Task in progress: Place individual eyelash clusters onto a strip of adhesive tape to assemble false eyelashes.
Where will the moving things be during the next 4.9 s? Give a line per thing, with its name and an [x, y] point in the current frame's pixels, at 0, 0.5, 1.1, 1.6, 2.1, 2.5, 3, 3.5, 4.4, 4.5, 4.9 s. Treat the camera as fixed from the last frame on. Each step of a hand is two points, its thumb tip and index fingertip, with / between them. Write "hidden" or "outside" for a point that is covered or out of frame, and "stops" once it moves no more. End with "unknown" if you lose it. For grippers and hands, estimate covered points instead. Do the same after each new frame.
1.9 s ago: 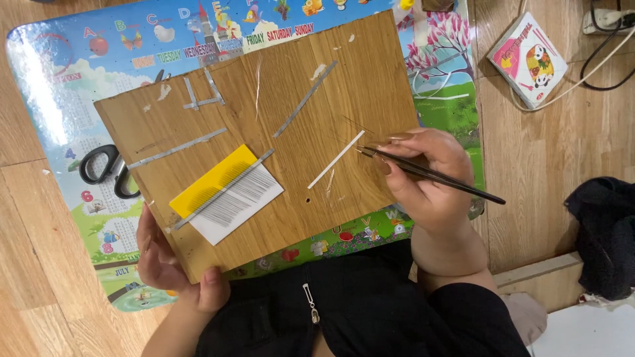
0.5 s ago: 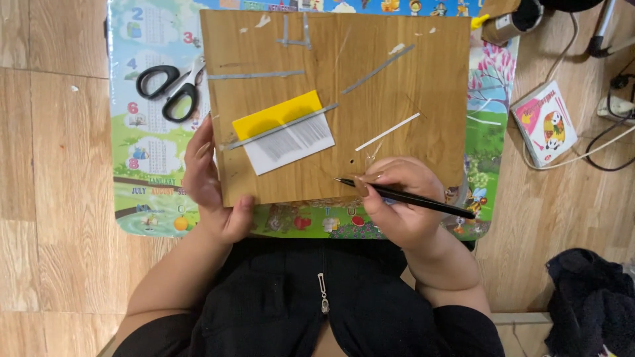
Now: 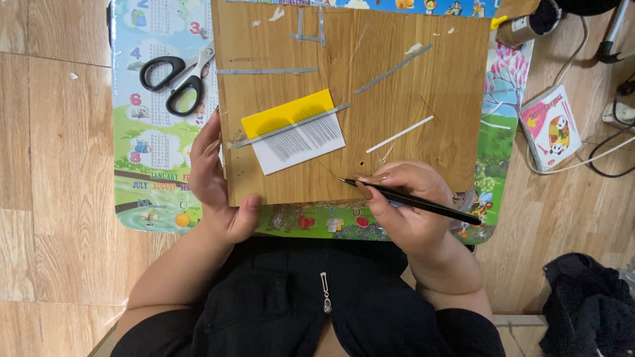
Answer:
wooden board with lash card taped on: [350, 106] [351, 109] [371, 89] stops
black tweezers: [412, 201] [438, 202] [466, 101] [453, 107] [447, 128] [444, 133] [441, 136] [440, 135] [438, 131] [431, 130] [424, 131]
left hand: [251, 195]/[211, 153] [253, 196]/[210, 156] [243, 164]/[190, 90] outside outside outside [351, 24]/outside [360, 80]/outside [367, 86]/outside [358, 81]/outside [355, 74]/outside
right hand: [365, 187]/[384, 182] [382, 193]/[409, 179] [412, 84]/[447, 69] [415, 93]/[433, 77] [404, 119]/[427, 99] [400, 124]/[420, 108] [399, 128]/[412, 112] [400, 127]/[415, 109] [392, 118]/[409, 104] [388, 115]/[391, 107] [380, 114]/[382, 107]

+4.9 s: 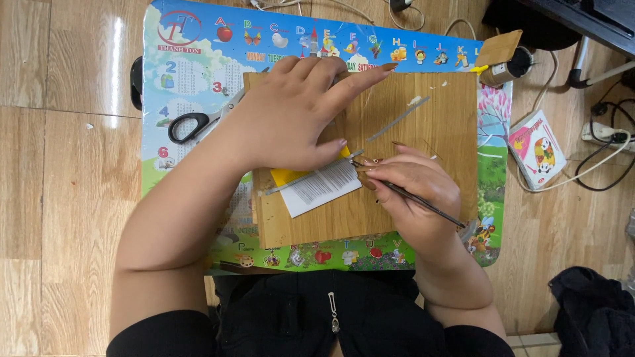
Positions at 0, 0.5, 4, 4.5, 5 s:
black tweezers: [410, 195] [409, 196] [464, 207] [460, 214] [537, 248]
right hand: [369, 180]/[370, 174] [371, 180]/[370, 176] [413, 180]/[430, 175] [414, 189]/[419, 179] [481, 203]/[519, 205]

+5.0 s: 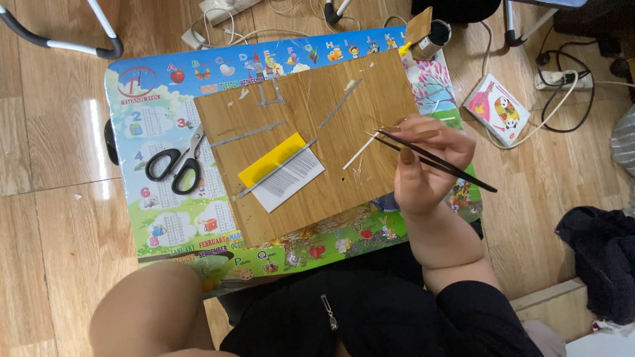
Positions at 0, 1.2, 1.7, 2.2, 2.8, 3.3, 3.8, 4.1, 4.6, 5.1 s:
black tweezers: [436, 162] [457, 190] [408, 165] [356, 172] stops
silver-grey tape roll: [419, 176] [419, 176] [419, 176] [421, 168] [437, 163] [453, 182] [401, 219] [351, 234] [317, 250] [322, 238]
right hand: [399, 147]/[429, 139] [444, 168]/[438, 156] [403, 157]/[401, 145] [413, 157]/[425, 146] [449, 145]/[456, 135] [444, 154]/[446, 134] [432, 176]/[444, 182] [390, 216]/[407, 200] [344, 224]/[344, 209] [370, 203]/[374, 199]

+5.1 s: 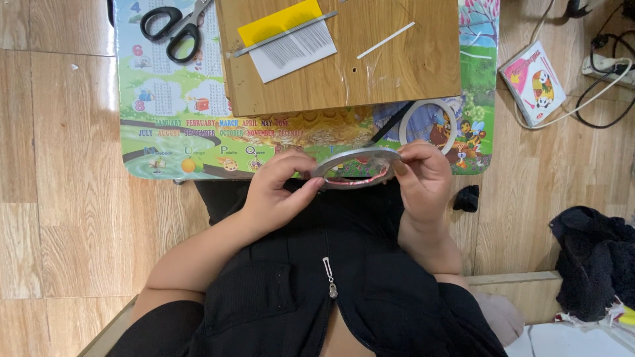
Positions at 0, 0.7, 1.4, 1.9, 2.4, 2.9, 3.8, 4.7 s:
silver-grey tape roll: [356, 169] [350, 177] [346, 181] [355, 171] [336, 180] [348, 171] [362, 160] [375, 157]
left hand: [322, 179]/[321, 170] [325, 185]/[325, 176] [325, 186]/[327, 173] [325, 188]/[325, 177] [329, 187]/[331, 180] [322, 184]/[324, 179] [328, 162]/[328, 160] [328, 145]/[330, 144]
right hand: [398, 159]/[403, 156] [385, 168]/[399, 152] [377, 174]/[382, 163] [387, 165]/[399, 152] [349, 181]/[356, 166] [368, 185]/[366, 176] [369, 171]/[369, 173] [370, 171]/[367, 162]

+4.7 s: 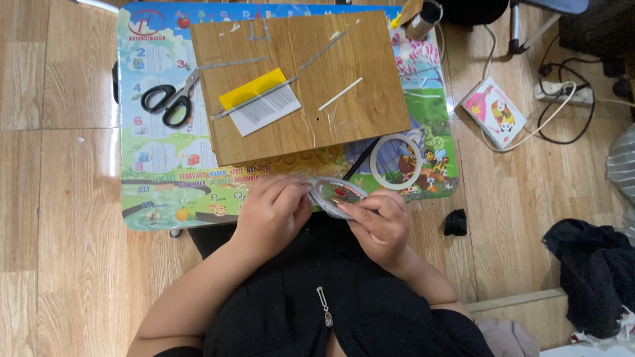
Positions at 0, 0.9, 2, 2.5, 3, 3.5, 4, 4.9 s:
silver-grey tape roll: [341, 198] [336, 196] [354, 200] [343, 198] [357, 200] [353, 208] [344, 213] [353, 206]
left hand: [306, 192]/[308, 190] [306, 193]/[299, 195] [309, 199]/[312, 196] [306, 198]/[303, 198] [298, 204]/[299, 198] [319, 220]/[319, 212] [319, 229]/[320, 224] [315, 214]/[306, 208]
right hand: [346, 210]/[341, 202] [345, 206]/[341, 201] [360, 211]/[357, 214] [343, 206]/[337, 206] [369, 213]/[374, 206] [368, 224]/[373, 219] [364, 221]/[370, 219] [358, 221]/[361, 227]

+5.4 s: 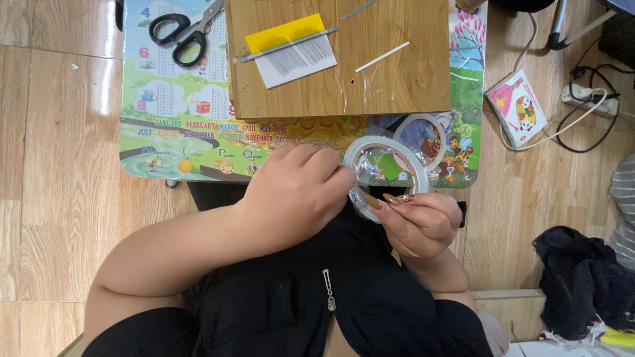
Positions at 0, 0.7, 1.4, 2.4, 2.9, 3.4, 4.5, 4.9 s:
silver-grey tape roll: [386, 179] [383, 179] [380, 176] [366, 175] [364, 169] [383, 190] [380, 194] [388, 197]
left hand: [343, 180]/[335, 180] [347, 195]/[350, 192] [349, 187]/[349, 195] [350, 195]/[346, 183] [326, 177]/[321, 180] [297, 169]/[314, 166] [330, 191]/[325, 192] [324, 205]/[318, 203]
right hand: [377, 194]/[377, 202] [392, 191]/[396, 201] [370, 201]/[374, 205] [367, 201]/[369, 203] [364, 190]/[361, 190] [394, 195]/[393, 194] [403, 208]/[403, 199] [414, 206]/[412, 201]

